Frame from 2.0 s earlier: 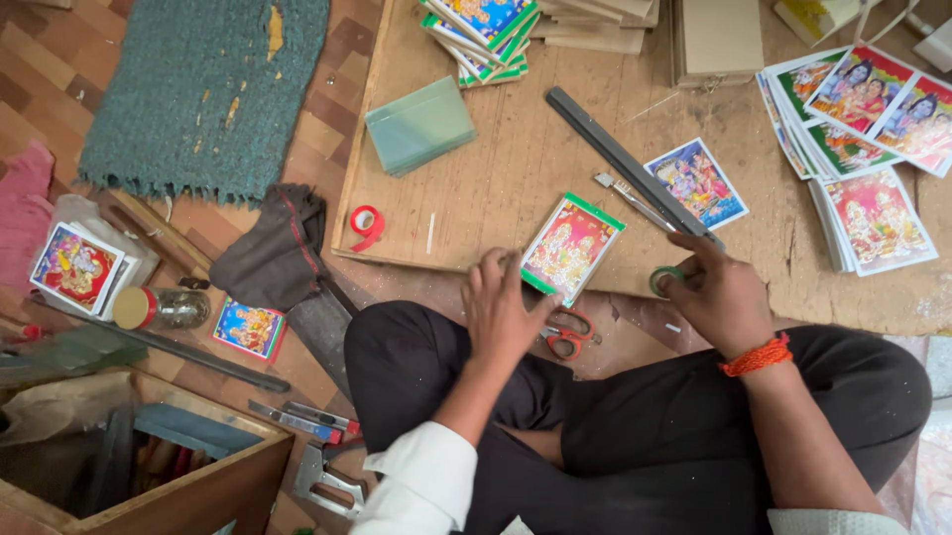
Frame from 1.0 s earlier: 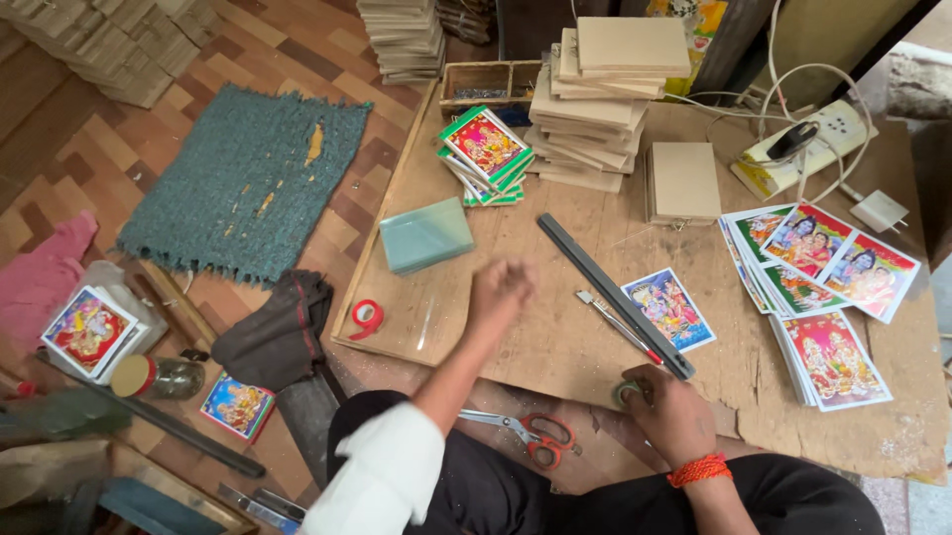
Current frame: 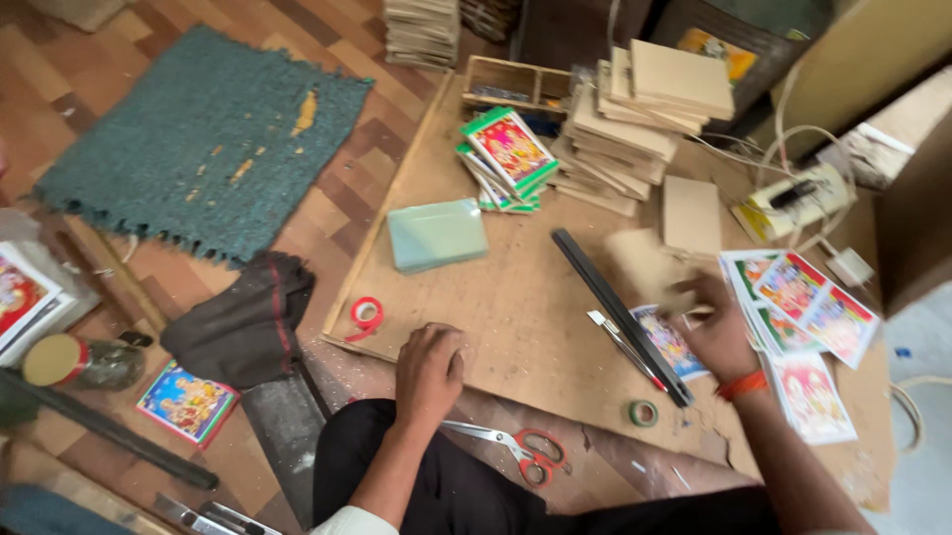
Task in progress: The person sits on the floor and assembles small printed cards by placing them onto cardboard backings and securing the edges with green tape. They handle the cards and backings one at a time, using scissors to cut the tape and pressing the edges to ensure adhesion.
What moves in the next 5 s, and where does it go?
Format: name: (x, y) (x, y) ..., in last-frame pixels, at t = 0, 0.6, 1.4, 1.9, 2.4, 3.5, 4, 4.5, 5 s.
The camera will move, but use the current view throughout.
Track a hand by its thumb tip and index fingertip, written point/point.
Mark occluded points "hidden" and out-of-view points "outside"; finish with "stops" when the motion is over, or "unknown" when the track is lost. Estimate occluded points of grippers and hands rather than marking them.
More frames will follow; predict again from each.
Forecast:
brown cardboard backing: (649, 267) (554, 402) (555, 398) (549, 396) (546, 393) (553, 390) (555, 390) stops
red printed deity card: (812, 397) (793, 394) (856, 388) (796, 355) (554, 390) (550, 388) (551, 388) stops
left hand: (457, 356)/(460, 335) (550, 466)/(556, 429) (548, 468)/(538, 450) (503, 421)/(493, 420) (505, 422)/(487, 391) (522, 405)/(510, 381) (528, 403)/(516, 377) (526, 402)/(514, 378) (518, 396)/(513, 373)
right hand: (652, 311)/(667, 280) (820, 424)/(864, 392) (926, 431)/(934, 431) (812, 404)/(836, 406) (568, 424)/(603, 375) (605, 396)/(614, 386) (610, 394)/(618, 389) (610, 392)/(619, 388) (650, 391)/(650, 380)

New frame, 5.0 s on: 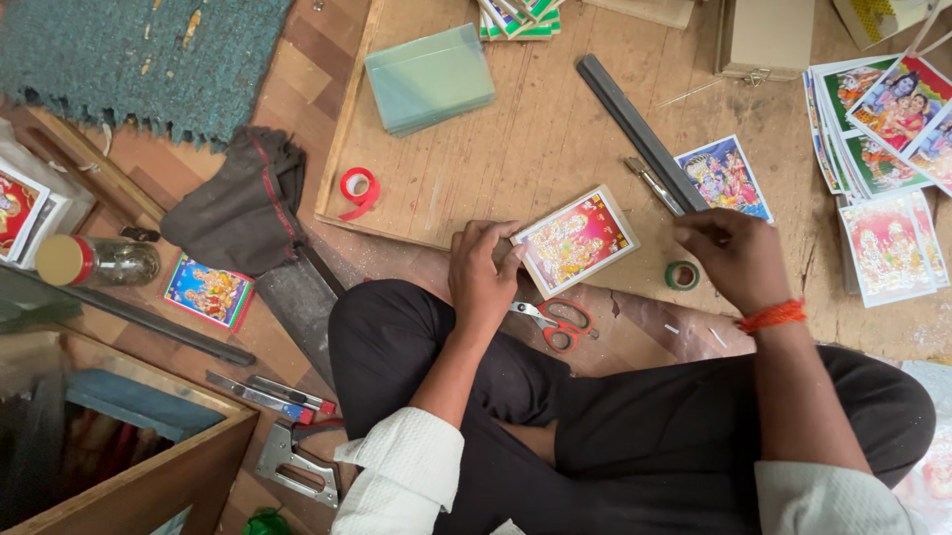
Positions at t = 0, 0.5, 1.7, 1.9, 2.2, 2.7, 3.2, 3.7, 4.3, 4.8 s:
green tape roll: (681, 275) (681, 276) (598, 319) (593, 322) (581, 330) (572, 337) (565, 329) (560, 320) (565, 328) (576, 320)
left hand: (522, 248)/(515, 224) (529, 251)/(517, 225) (593, 336)/(591, 311) (583, 340)/(583, 317) (562, 317)/(561, 312) (524, 251)/(521, 249) (517, 242)/(512, 239) (512, 246)/(502, 209) (549, 310)/(523, 258) (488, 245)/(476, 224)
right hand: (681, 233)/(683, 220) (688, 275)/(703, 259) (607, 336)/(617, 313) (599, 341)/(612, 323) (584, 349)/(594, 329) (567, 347)/(567, 329) (557, 334)/(557, 315) (553, 327)/(549, 310) (566, 346)/(558, 326) (581, 345)/(579, 311)

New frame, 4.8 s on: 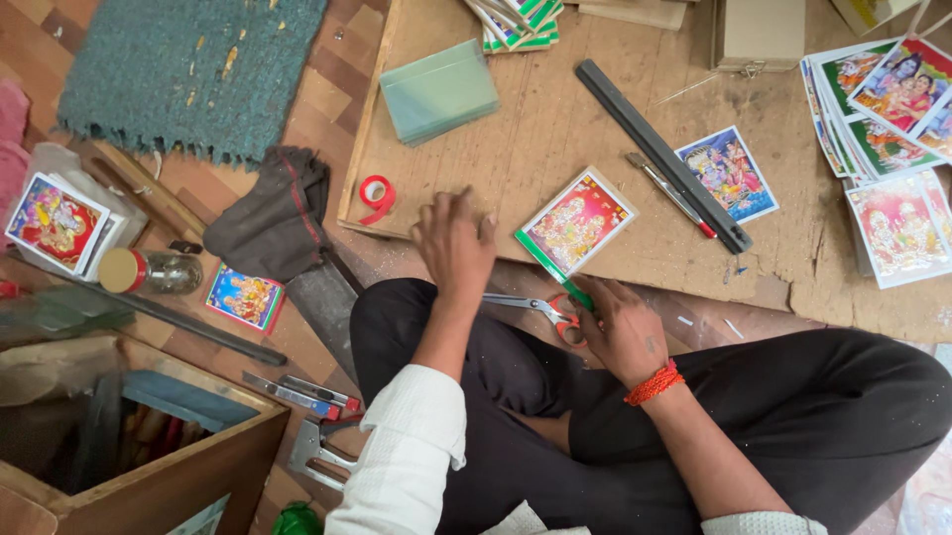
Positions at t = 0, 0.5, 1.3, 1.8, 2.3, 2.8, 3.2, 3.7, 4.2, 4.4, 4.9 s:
red printed deity card: (576, 224) (576, 224) (576, 224) (576, 224) (582, 222) (593, 209) (602, 222) stops
green tape roll: (582, 297) (595, 302) (593, 299) (585, 307) (547, 352) (640, 297) (620, 280) (596, 289) (598, 296) (596, 293) (592, 291)
small thin metal blade: (448, 194) (453, 194) (562, 287) (554, 292) (460, 189) stops
left hand: (490, 221)/(478, 202) (479, 230)/(473, 213) (549, 307)/(553, 294) (546, 307)/(556, 289) (547, 205)/(575, 175) (558, 211)/(551, 194) (585, 295)/(584, 274) (578, 285)/(577, 282) (545, 226)/(540, 222) (544, 225)/(539, 221) (542, 223)/(534, 216)
right hand: (578, 307)/(574, 276) (588, 311)/(602, 253) (589, 314)/(606, 247) (585, 318)/(602, 244) (558, 353)/(541, 294) (655, 306)/(642, 270) (623, 294)/(631, 273) (602, 302)/(603, 279) (588, 303)/(588, 283) (590, 300)/(587, 279) (587, 301)/(582, 277)

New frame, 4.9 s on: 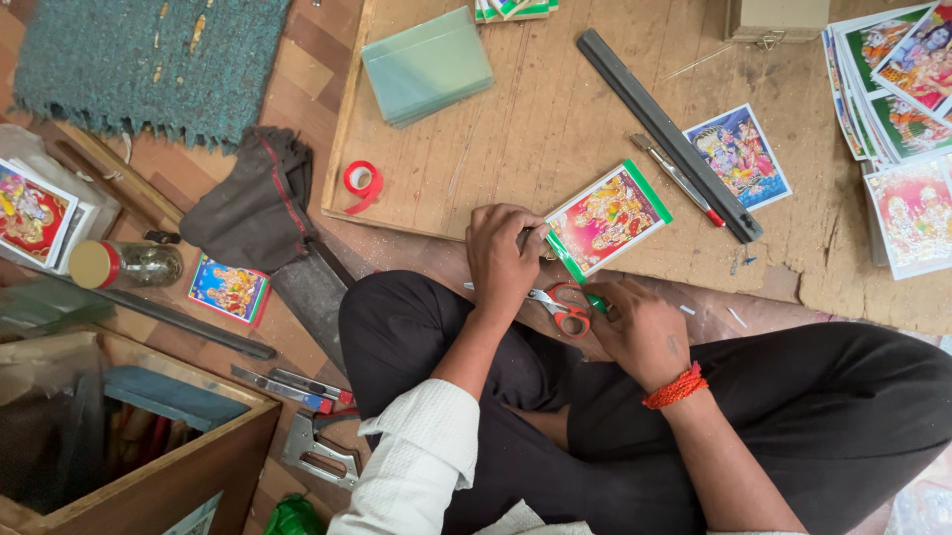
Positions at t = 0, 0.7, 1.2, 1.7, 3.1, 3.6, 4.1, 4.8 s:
red printed deity card: (604, 220) (596, 222) (595, 224) (600, 230) (598, 244) (614, 238) stops
green tape roll: (598, 302) hidden hidden (572, 308) hidden (604, 315) (605, 313) (599, 306)
small thin metal blade: (452, 180) hidden hidden hidden hidden hidden (572, 299) (570, 305)
left hand: (544, 228)/(535, 221) (546, 281)/(539, 251) (522, 290)/(531, 259) (542, 235)/(531, 236) (537, 264)/(541, 228) (472, 225)/(468, 217) (565, 354)/(566, 343) (562, 345)/(570, 334)
right hand: (593, 312)/(588, 287) (592, 261)/(644, 191) (542, 318)/(547, 248) (562, 327)/(553, 269) (556, 338)/(599, 273) (596, 345)/(612, 275) (613, 350)/(637, 268) (618, 347)/(635, 262)

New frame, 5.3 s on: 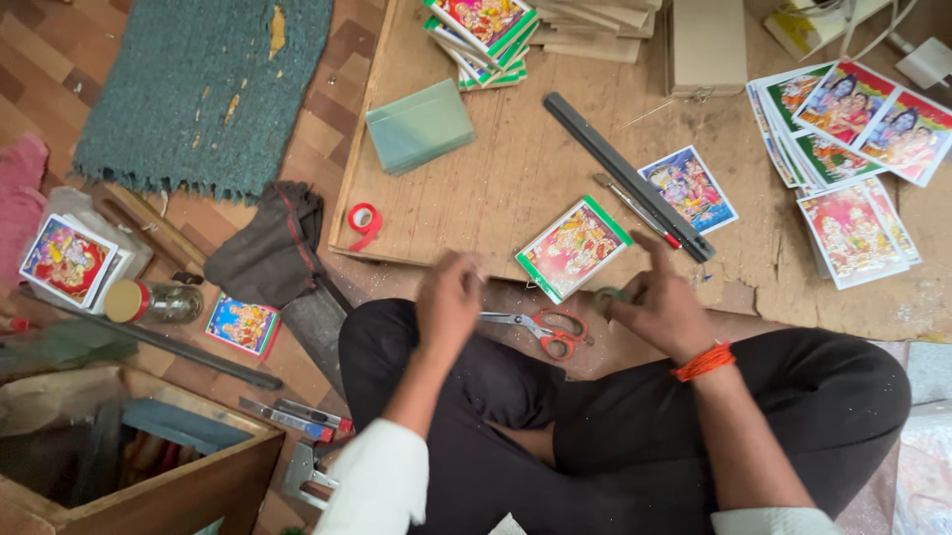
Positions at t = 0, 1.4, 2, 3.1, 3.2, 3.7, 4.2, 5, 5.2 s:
green tape roll: (607, 302) (638, 268) stops
brown cardboard backing: (708, 42) (708, 42) (696, 18) (571, 265) (571, 265) (573, 262) (547, 252) (529, 246) (534, 220)
red printed deity card: (851, 233) (851, 233) (851, 233) (851, 233) (823, 211) (840, 199) (854, 218) (601, 229) (549, 251)
left hand: (476, 271)/(478, 260) (521, 126)/(518, 123) (478, 167)/(466, 156) (539, 307)/(542, 270) (541, 310)/(544, 271) (556, 294)/(559, 233) (565, 298)/(543, 219) (488, 255)/(481, 250) (513, 277)/(512, 257)
right hand: (608, 308)/(637, 236) (684, 198)/(693, 176) (655, 8)/outside (739, 225)/(754, 186) (788, 238)/(834, 186) (927, 191)/(933, 190) outside (579, 225)/(576, 198) (594, 222)/(591, 199)

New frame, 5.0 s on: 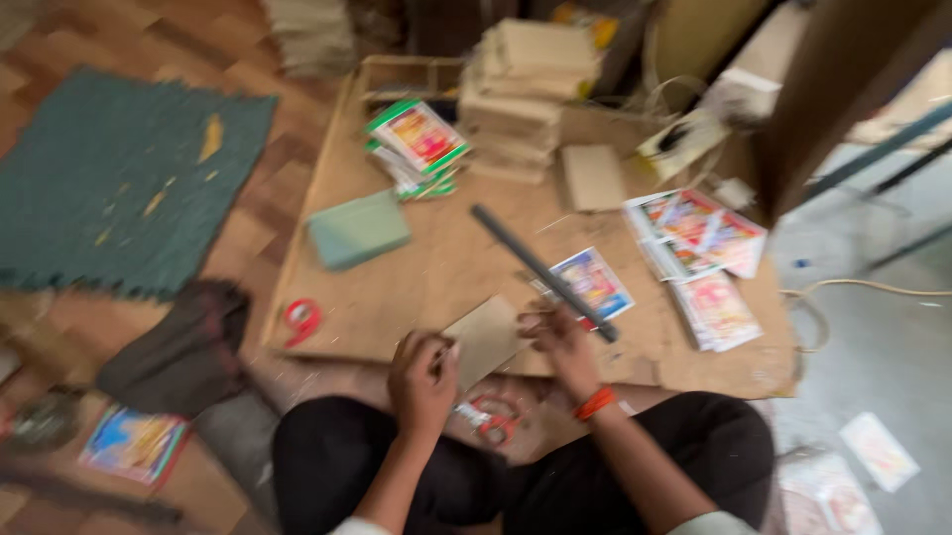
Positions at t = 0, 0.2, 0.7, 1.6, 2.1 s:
brown cardboard backing: (480, 340) (481, 314) (488, 317) (494, 331) (538, 376)
red printed deity card: (538, 322) (495, 346) (487, 335) (492, 333) (539, 375)
left hand: (450, 350)/(444, 346) (473, 370)/(472, 352) (465, 357)/(445, 320) (461, 360)/(449, 335) (589, 451)/(601, 436)
right hand: (531, 320)/(525, 297) (539, 317)/(533, 297) (525, 315)/(527, 293) (561, 332)/(552, 311) (621, 467)/(581, 437)

